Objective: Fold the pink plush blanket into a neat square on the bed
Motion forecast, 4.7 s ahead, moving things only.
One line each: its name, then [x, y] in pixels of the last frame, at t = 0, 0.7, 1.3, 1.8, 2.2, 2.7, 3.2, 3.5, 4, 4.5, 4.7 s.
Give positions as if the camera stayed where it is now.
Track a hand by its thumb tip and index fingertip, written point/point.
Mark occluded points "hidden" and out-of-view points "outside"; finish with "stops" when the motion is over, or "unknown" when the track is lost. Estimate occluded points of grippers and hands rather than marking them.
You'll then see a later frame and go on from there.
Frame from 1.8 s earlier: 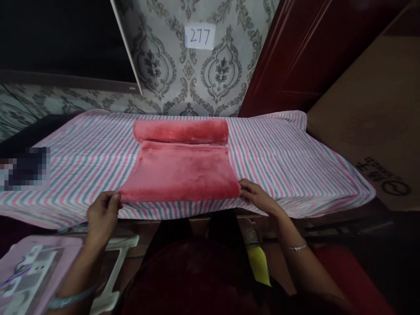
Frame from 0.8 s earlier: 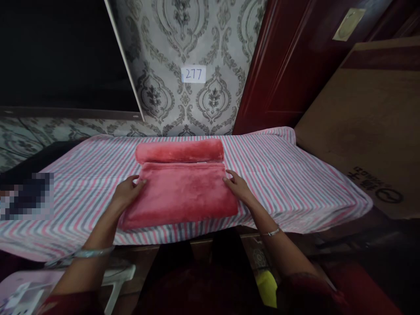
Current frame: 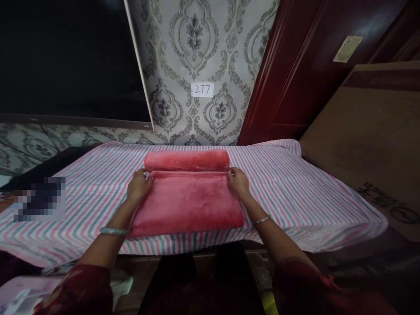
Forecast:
left hand: [153, 176]/[150, 172] [176, 191]/[177, 180] [156, 157]/[152, 162] [144, 175]/[143, 173] [155, 168]/[155, 164] [137, 205]/[139, 185] [146, 185]/[145, 181] [132, 206]/[131, 200] [128, 231]/[125, 208] [125, 210]/[130, 204] [128, 212]/[131, 194]
right hand: [229, 175]/[226, 169] [204, 191]/[204, 179] [224, 165]/[227, 156] [227, 176]/[227, 172] [222, 170]/[223, 169] [225, 196]/[227, 175] [222, 184]/[226, 173] [231, 196]/[234, 184] [233, 221]/[228, 196] [241, 200]/[238, 191] [233, 198]/[234, 186]

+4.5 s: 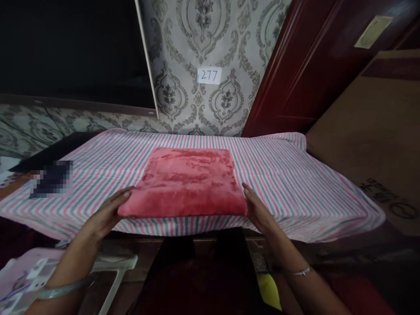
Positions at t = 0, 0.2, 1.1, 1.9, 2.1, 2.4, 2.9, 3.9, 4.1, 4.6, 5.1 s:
left hand: [132, 193]/[136, 188] [135, 195]/[136, 178] [159, 153]/[153, 146] [154, 184]/[149, 171] [148, 184]/[141, 172] [179, 169]/[176, 156] [187, 183]/[186, 166] [171, 205]/[185, 195] [178, 193]/[186, 183] [183, 159]/[175, 151] [181, 160]/[174, 151]
right hand: [243, 188]/[240, 181] [236, 186]/[237, 176] [230, 160]/[235, 152] [232, 185]/[233, 168] [236, 185]/[238, 170] [207, 176]/[207, 160] unknown

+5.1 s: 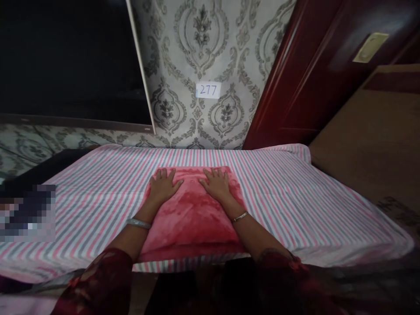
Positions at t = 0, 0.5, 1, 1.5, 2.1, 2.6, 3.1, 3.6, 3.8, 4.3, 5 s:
pink plush blanket: [193, 213] [195, 211] [202, 212] [202, 212] [200, 215] [203, 213] [196, 211] [200, 209] [197, 212] stops
left hand: [181, 180]/[173, 169] [181, 181]/[174, 169] [180, 180]/[174, 169] [180, 181]/[173, 170] [169, 170]/[162, 165] [159, 166]/[154, 170] [155, 161]/[152, 167] [197, 182]/[192, 171] [196, 184]/[192, 172] [187, 193]/[182, 177] [182, 220]/[180, 199]
right hand: [199, 180]/[205, 170] [217, 170]/[218, 167] [227, 169]/[224, 166] [228, 171]/[225, 170] [228, 172]/[226, 172] [231, 171]/[231, 172] [231, 170]/[228, 168] [208, 179]/[211, 170] [211, 181]/[213, 172] [210, 191]/[209, 178] [205, 225]/[200, 206]

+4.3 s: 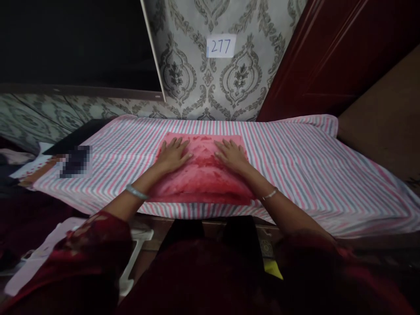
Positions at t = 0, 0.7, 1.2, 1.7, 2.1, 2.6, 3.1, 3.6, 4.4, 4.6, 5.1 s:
left hand: [192, 154]/[188, 141] [187, 176]/[186, 161] [204, 204]/[212, 187] [203, 203]/[211, 190] [203, 205]/[211, 192] [202, 207]/[207, 189] [194, 207]/[194, 187] [194, 208]/[193, 187] [177, 194]/[177, 182] [176, 194]/[177, 182] [171, 187]/[177, 179]
right hand: [214, 154]/[214, 144] [206, 181]/[203, 167] [216, 193]/[209, 179] [195, 179]/[186, 167] [198, 154]/[194, 145] [196, 154]/[193, 144] [177, 162]/[171, 152] [177, 157]/[174, 146] [162, 150]/[163, 144] [163, 148]/[164, 142] [191, 177]/[183, 165]

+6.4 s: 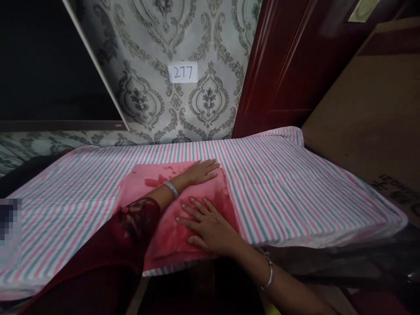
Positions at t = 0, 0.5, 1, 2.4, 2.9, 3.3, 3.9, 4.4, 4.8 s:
left hand: [217, 175]/[220, 165] [194, 198]/[205, 190] [186, 187]/[194, 175] [162, 185]/[166, 173] [169, 189]/[173, 176] [216, 252]/[232, 228] [213, 253]/[232, 233] [214, 255]/[232, 230] [193, 265]/[209, 243]
right hand: [184, 243]/[175, 220] [167, 253]/[155, 230] [163, 255]/[150, 233] [135, 263]/[123, 242] [142, 266]/[134, 252] [200, 196]/[192, 185] [199, 167]/[198, 162] [198, 164]/[196, 156] [177, 207]/[164, 196]

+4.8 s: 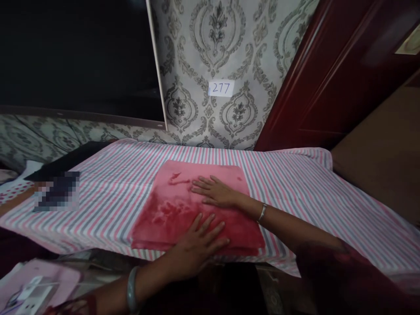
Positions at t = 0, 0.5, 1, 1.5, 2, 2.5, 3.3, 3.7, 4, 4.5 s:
left hand: [210, 257]/[228, 240] [211, 256]/[228, 241] [197, 254]/[208, 228] [197, 259]/[205, 234] [193, 258]/[199, 229] [176, 253]/[180, 228] [170, 248]/[176, 225] [182, 251]/[195, 230] [156, 233]/[155, 209] [152, 215]/[145, 218]
right hand: [200, 201]/[190, 190] [200, 176]/[197, 167] [181, 195]/[174, 185] [174, 176]/[174, 168] [173, 174]/[172, 165] [158, 192]/[155, 183] [171, 189]/[168, 176] [227, 213]/[221, 197] [256, 213]/[253, 201] [253, 221]/[251, 217]

